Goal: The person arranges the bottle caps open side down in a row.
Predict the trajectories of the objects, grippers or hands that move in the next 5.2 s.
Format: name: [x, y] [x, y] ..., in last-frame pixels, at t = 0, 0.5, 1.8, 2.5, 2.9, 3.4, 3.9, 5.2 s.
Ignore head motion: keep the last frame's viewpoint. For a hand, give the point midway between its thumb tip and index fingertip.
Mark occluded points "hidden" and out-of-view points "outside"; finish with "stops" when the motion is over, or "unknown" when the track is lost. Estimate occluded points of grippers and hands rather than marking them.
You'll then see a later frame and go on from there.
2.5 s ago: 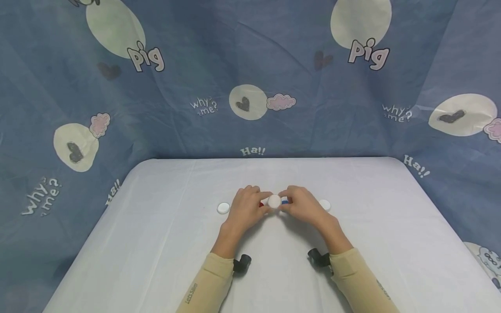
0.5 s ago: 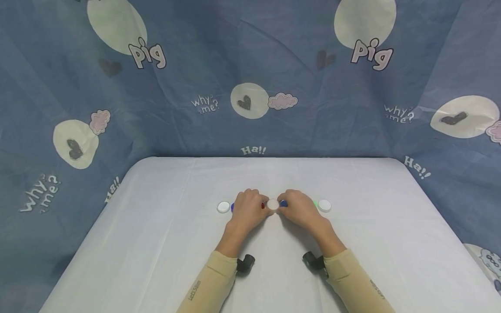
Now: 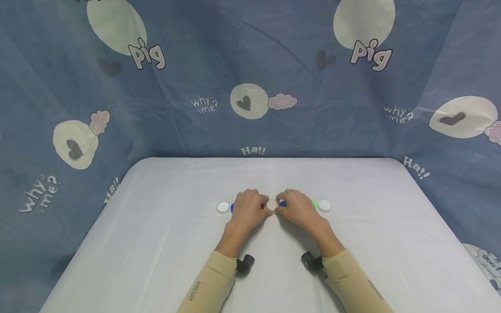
left hand: [262, 205] [257, 206] [249, 203] [249, 202] [249, 202] [250, 205] stops
right hand: [269, 204] [263, 204] [253, 203] [252, 204] [255, 201] [256, 202] stops

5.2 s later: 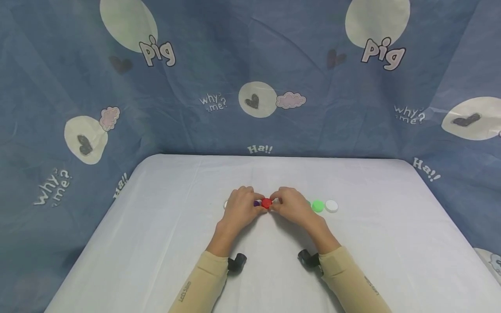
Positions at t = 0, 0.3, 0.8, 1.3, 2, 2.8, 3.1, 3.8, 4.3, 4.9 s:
left hand: [258, 205] [258, 206] [258, 205] [254, 204] [245, 207] [247, 205] [247, 205] [248, 202] stops
right hand: [263, 204] [263, 204] [264, 203] [261, 203] [249, 207] [250, 205] stops

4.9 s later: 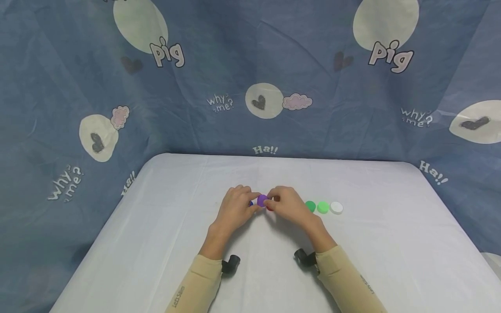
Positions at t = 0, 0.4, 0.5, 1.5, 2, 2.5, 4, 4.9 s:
left hand: [253, 201] [254, 201] [254, 201] [253, 203] [253, 205] [252, 206] [240, 206] [241, 201]
right hand: [258, 203] [258, 204] [258, 205] [257, 203] [257, 206] [257, 206] [243, 205] [243, 204]

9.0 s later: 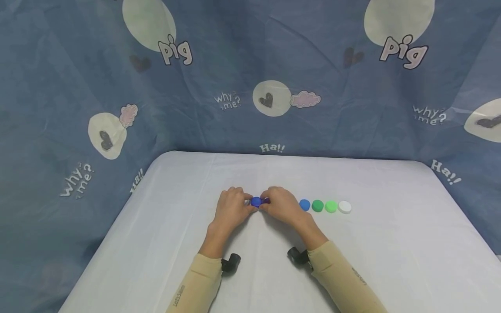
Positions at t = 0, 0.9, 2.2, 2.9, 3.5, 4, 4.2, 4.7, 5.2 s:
white bottle cap: [247, 203] [247, 203] [240, 202] [239, 199] [238, 199] [238, 197] [238, 198] [242, 199] [242, 199]
left hand: [248, 203] [243, 202] [232, 203] [230, 199] [230, 198] [229, 198] [230, 199] [231, 204] [234, 198]
right hand: [253, 203] [249, 200] [238, 201] [235, 198] [236, 199] [237, 196] [238, 196] [239, 198] [240, 200]

